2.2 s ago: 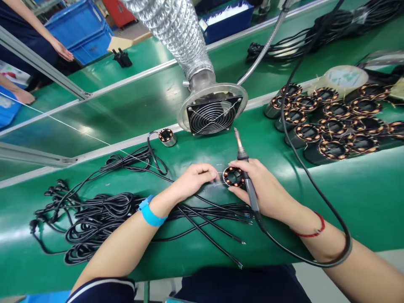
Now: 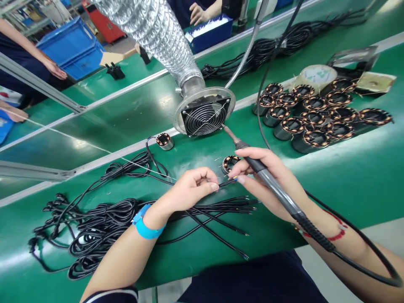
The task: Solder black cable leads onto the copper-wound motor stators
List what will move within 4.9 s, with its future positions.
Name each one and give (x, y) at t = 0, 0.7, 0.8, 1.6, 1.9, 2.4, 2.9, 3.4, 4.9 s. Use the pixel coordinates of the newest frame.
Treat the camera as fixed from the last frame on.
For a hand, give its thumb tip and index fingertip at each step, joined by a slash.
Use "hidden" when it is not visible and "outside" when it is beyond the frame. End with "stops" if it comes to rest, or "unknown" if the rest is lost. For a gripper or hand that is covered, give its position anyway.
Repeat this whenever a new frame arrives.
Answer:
soldering iron: (264, 174) (252, 177) (252, 177) (271, 192) (267, 193) (266, 191) (266, 191) (260, 180) (276, 205)
black power cable: (119, 170) (121, 169) (121, 169) (124, 170) (127, 169) (130, 169) (129, 168) (124, 170) (128, 170)
thin silver solder wire: (98, 149) (107, 148) (107, 148) (115, 159) (125, 162) (129, 163) (128, 162) (121, 159) (128, 157)
left hand: (223, 185)/(215, 186) (229, 178)/(219, 188) (229, 178)/(221, 189) (209, 165)/(211, 169) (210, 164)/(211, 168) (210, 164)/(211, 168) (209, 163)/(210, 167) (209, 161)/(209, 164) (212, 170)/(213, 174)
right hand: (238, 176)/(236, 156) (227, 178)/(229, 158) (226, 178)/(229, 160) (247, 182)/(247, 174) (244, 185)/(243, 177) (244, 185)/(243, 173) (244, 186)/(244, 172) (238, 176)/(233, 156) (248, 193)/(249, 183)

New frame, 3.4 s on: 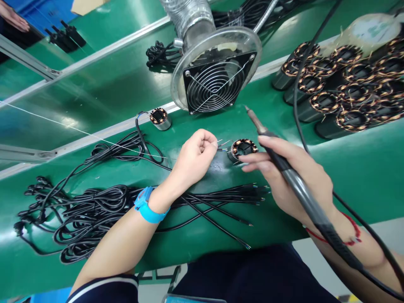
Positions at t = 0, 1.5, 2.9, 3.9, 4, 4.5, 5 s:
soldering iron: (287, 171) (305, 202) (256, 164) (261, 157) (273, 164) (315, 215) (308, 212)
black power cable: (104, 152) (110, 153) (108, 155) (109, 155) (110, 155) (118, 154) (120, 154)
thin silver solder wire: (98, 138) (107, 135) (104, 134) (108, 128) (109, 131) (118, 142) (123, 142)
left hand: (215, 144)/(215, 148) (218, 155)/(219, 160) (218, 153)/(224, 158) (218, 158)/(223, 161) (220, 159)/(224, 163) (222, 163)/(222, 164) (222, 162)/(224, 163)
right hand: (253, 163)/(252, 138) (263, 185)/(269, 174) (236, 158)/(231, 135) (240, 154)/(239, 127) (246, 159)/(245, 132) (275, 198)/(276, 184) (271, 199)/(270, 185)

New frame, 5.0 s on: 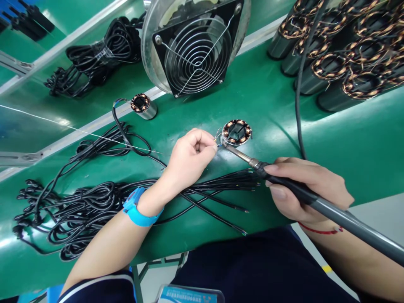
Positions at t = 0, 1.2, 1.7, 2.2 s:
soldering iron: (306, 195) (271, 142) (253, 140) (256, 141)
copper-wound motor stator: (237, 133) (234, 133) (236, 141) (237, 142)
black power cable: (90, 148) (83, 147) stops
thin silver solder wire: (92, 134) (73, 128) (70, 136) (71, 132)
left hand: (212, 148)/(213, 149) (214, 148)/(212, 144) (214, 142)/(207, 146) (224, 145)/(211, 149)
right hand: (266, 183)/(263, 168) (238, 142)/(232, 113) (231, 148)/(223, 121) (231, 149)/(225, 118)

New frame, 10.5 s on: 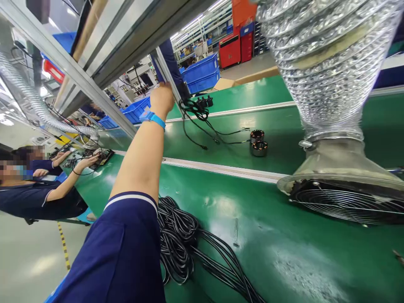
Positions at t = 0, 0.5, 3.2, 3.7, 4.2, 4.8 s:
black power cable: (191, 107) (211, 179) stops
black power cable: (191, 112) (202, 179) stops
black power cable: (175, 223) (175, 223) (230, 245) (215, 233) (204, 222) (228, 241)
thin silver solder wire: (178, 156) (193, 169) (201, 175) (202, 160) stops
left hand: (175, 99)/(171, 89) (242, 204)/(249, 215) (249, 299)/(242, 299) outside (332, 298)/(314, 292) (362, 300)/(351, 299)

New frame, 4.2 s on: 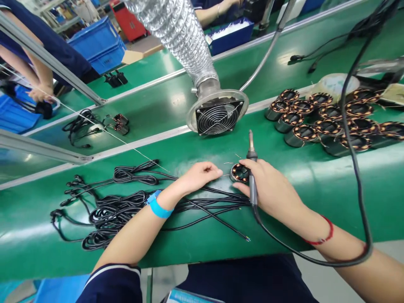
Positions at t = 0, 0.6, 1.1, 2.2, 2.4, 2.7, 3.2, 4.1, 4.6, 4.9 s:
soldering iron: (252, 173) (254, 170) (250, 174) (287, 176) (275, 168) (271, 167) (262, 171) (279, 193) (275, 194) (272, 188)
copper-wound motor stator: (240, 173) (240, 169) (237, 172) (240, 164) stops
black power cable: (134, 175) (144, 170) (149, 166) (144, 167) (140, 168) (141, 166) (141, 166) (148, 167) (150, 166) (152, 166)
thin silver solder wire: (104, 129) (104, 129) (104, 129) (104, 129) (104, 129) (104, 129) (104, 129) (131, 140) (135, 143) (137, 144)
left hand: (223, 171)/(218, 176) (229, 162)/(228, 166) (233, 166)/(228, 173) (230, 176)/(227, 181) (226, 171)/(222, 177) (229, 162)/(225, 164) (237, 167)/(231, 168) (221, 163)/(221, 165) unknown
right hand: (237, 181)/(240, 163) (238, 177)/(239, 159) (236, 178)/(235, 163) (259, 167)/(258, 150) (248, 166)/(249, 148) (243, 163)/(246, 148) (237, 167)/(241, 154) (255, 184)/(252, 177) (252, 185)/(248, 176) (250, 181)/(246, 168)

